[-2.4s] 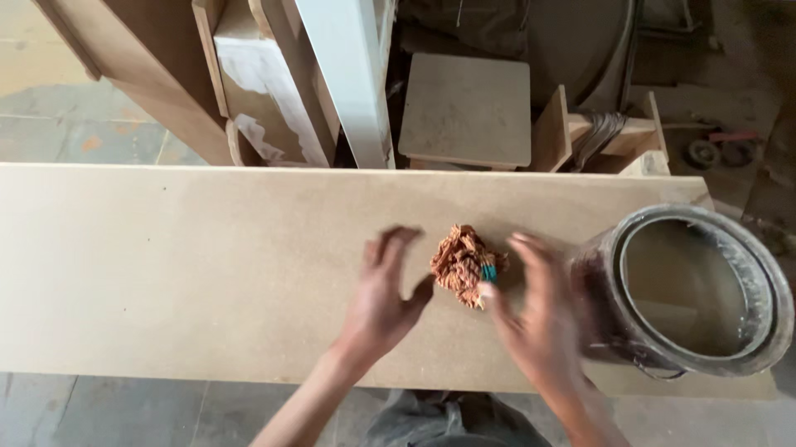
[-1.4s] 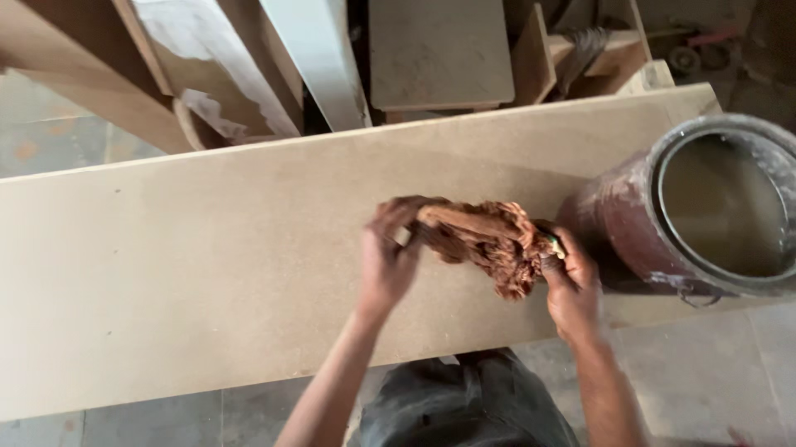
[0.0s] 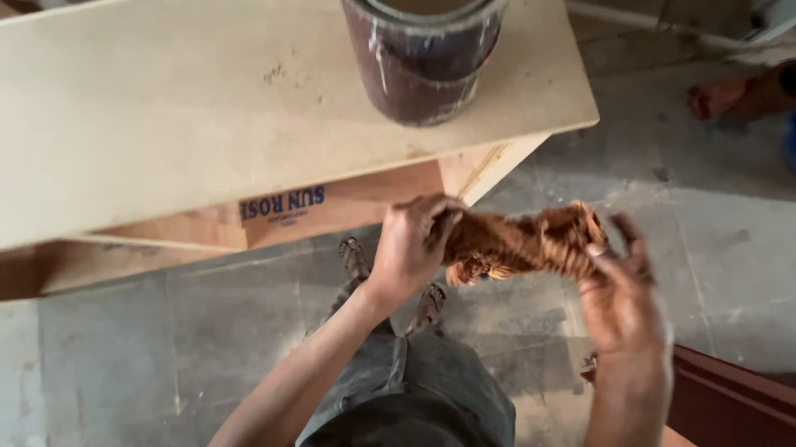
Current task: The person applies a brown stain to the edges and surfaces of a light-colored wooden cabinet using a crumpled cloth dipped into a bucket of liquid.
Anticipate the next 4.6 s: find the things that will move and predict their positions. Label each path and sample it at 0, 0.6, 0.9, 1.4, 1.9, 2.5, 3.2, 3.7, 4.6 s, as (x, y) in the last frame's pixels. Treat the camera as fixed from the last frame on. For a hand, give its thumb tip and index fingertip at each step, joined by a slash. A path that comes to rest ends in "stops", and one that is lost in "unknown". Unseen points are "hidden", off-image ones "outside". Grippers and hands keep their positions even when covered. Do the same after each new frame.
orange striped cloth: (522, 243) (517, 246) (435, 260) (459, 246) (459, 262) (488, 256) (475, 228) (615, 303) (624, 248)
left hand: (450, 216)/(462, 208) (454, 197)/(462, 194) (465, 193)/(470, 161) (444, 249)/(425, 171) (400, 220)/(406, 206) (400, 218)/(416, 203) (352, 155)/(357, 159) (414, 227)/(432, 225) (424, 182)/(442, 173)
right hand: (590, 250)/(607, 211) (604, 227)/(616, 214) (457, 282)/(521, 229) (498, 239)/(489, 241) (484, 274)/(517, 218) (570, 242)/(568, 225) (605, 267)/(607, 216) (633, 261)/(615, 233) (689, 279)/(671, 231)

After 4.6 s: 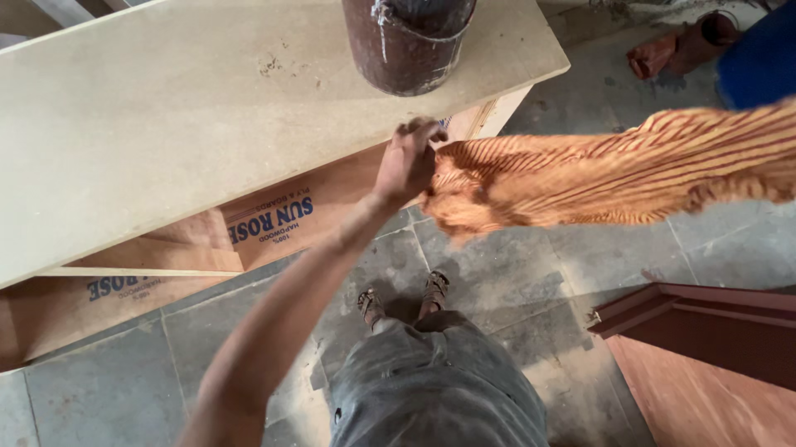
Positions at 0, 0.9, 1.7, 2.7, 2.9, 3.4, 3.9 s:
orange striped cloth: (622, 171) (679, 153) (538, 95) (534, 248) (554, 259) (502, 237) (548, 245)
left hand: (423, 146)/(439, 133) (503, 216)/(510, 199) (297, 72)/(363, 43) (409, 202)/(441, 209) (408, 210)/(431, 213) (461, 206)/(496, 218) (461, 238)/(455, 218)
right hand: (683, 187)/(661, 149) (657, 206)/(649, 169) (536, 284)/(548, 238) (640, 213)/(589, 214) (604, 229)/(549, 216) (583, 234)/(569, 226) (581, 225)/(565, 203)

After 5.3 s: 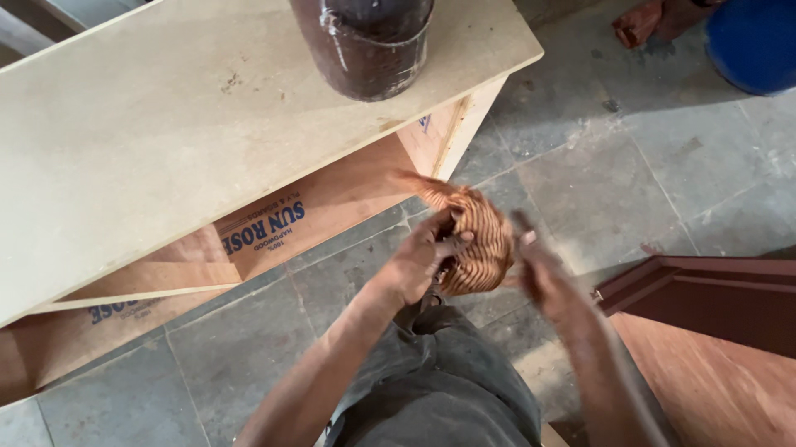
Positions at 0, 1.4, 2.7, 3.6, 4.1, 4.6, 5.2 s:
orange striped cloth: (473, 241) (487, 235) (542, 214) (558, 163) (491, 96) outside outside
left hand: (466, 236)/(458, 211) (465, 248)/(452, 224) (528, 193)/(518, 198) (532, 168)/(519, 160) (440, 74)/(440, 84) (443, 93)/(444, 98) (449, 91)/(455, 93)
right hand: (523, 235)/(522, 213) (504, 228)/(528, 209) (566, 202)/(536, 196) (581, 153)/(551, 141) (523, 98)/(501, 93) outside outside

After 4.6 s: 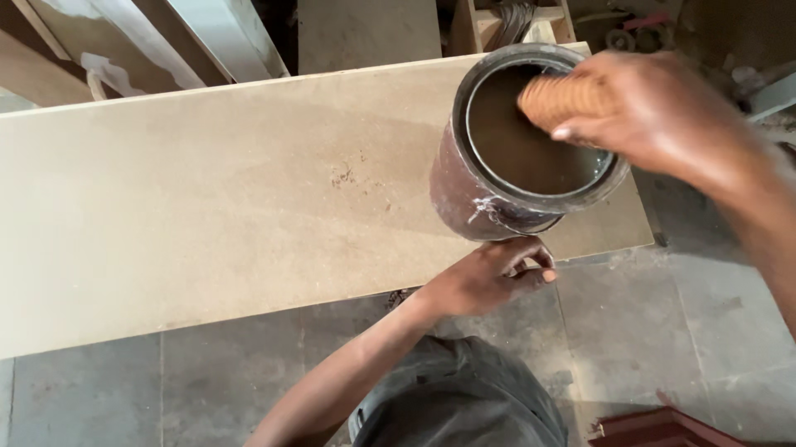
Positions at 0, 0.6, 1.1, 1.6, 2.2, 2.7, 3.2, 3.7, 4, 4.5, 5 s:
orange striped cloth: (562, 103) (547, 123) (587, 152) (609, 181) (594, 151) (582, 124) (661, 133) (543, 135) (543, 148) (565, 134) (547, 130)
left hand: (554, 279)/(546, 268) (556, 269)/(556, 262) (557, 282)/(545, 271) (589, 280)/(594, 262) (571, 267)/(605, 244) (559, 276)/(611, 265) (558, 282)/(605, 270) (551, 289)/(601, 268) (551, 285)/(598, 266) (560, 289)/(604, 267) (559, 275)/(615, 260)
right hand: (569, 138)/(586, 85) (572, 137)/(532, 99) (592, 158)/(576, 134) (652, 199)/(596, 184) (552, 136)/(528, 130) (595, 140)/(584, 119) (696, 184)/(614, 177) (546, 145)/(548, 114) (555, 159)/(529, 138) (583, 162)/(543, 108) (566, 146)/(532, 111)

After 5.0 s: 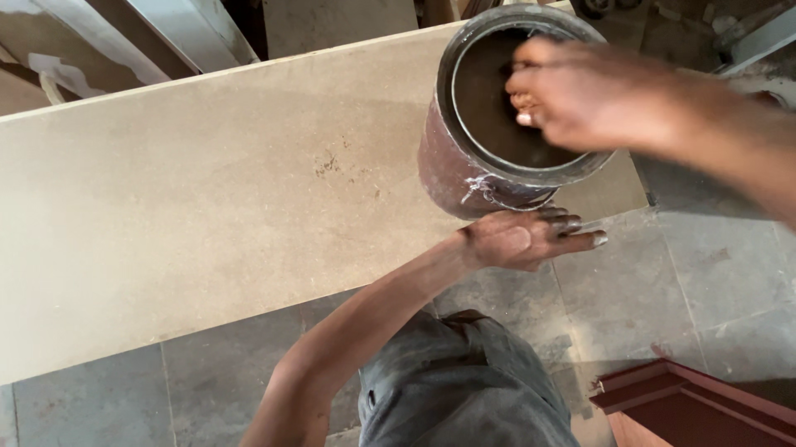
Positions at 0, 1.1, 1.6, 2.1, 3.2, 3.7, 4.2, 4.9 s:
orange striped cloth: (525, 103) (543, 105) (562, 154) (660, 106) (520, 129) (574, 130) (564, 97) (692, 105)
left hand: (545, 251)/(600, 232) (552, 206)/(600, 205) (548, 244)/(585, 228) (543, 255)/(593, 238) (549, 341)/(607, 335) (606, 239)/(639, 200) (595, 160)/(584, 132) (602, 150)/(588, 130)
right hand: (546, 119)/(509, 83) (541, 109)/(542, 71) (622, 153)/(561, 138) (666, 162)/(578, 146) (506, 155)/(524, 122) (595, 145)/(526, 133) (584, 77)/(544, 88) (737, 102)/(691, 63)

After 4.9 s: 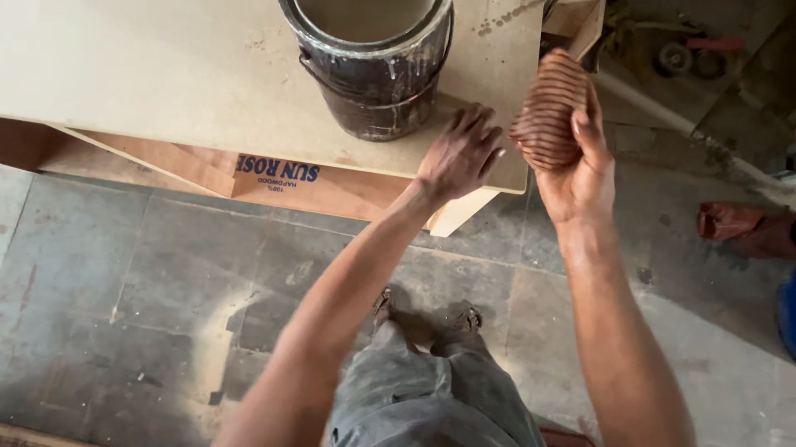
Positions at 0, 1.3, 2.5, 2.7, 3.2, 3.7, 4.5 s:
orange striped cloth: (552, 114) (636, 134) (620, 164) (620, 164) (609, 169) (606, 174) (615, 182)
left hand: (504, 155)/(503, 130) (401, 101)/(401, 43) (412, 125)/(436, 110) (416, 136)/(435, 124) (419, 144)/(436, 127) (431, 138)/(449, 128) (428, 130)/(438, 113)
right hand: (580, 121)/(576, 74) (683, 140)/(648, 110) (660, 171)/(634, 140) (662, 171)/(637, 142) (652, 179)/(628, 143) (653, 180)/(626, 152) (662, 193)/(635, 160)

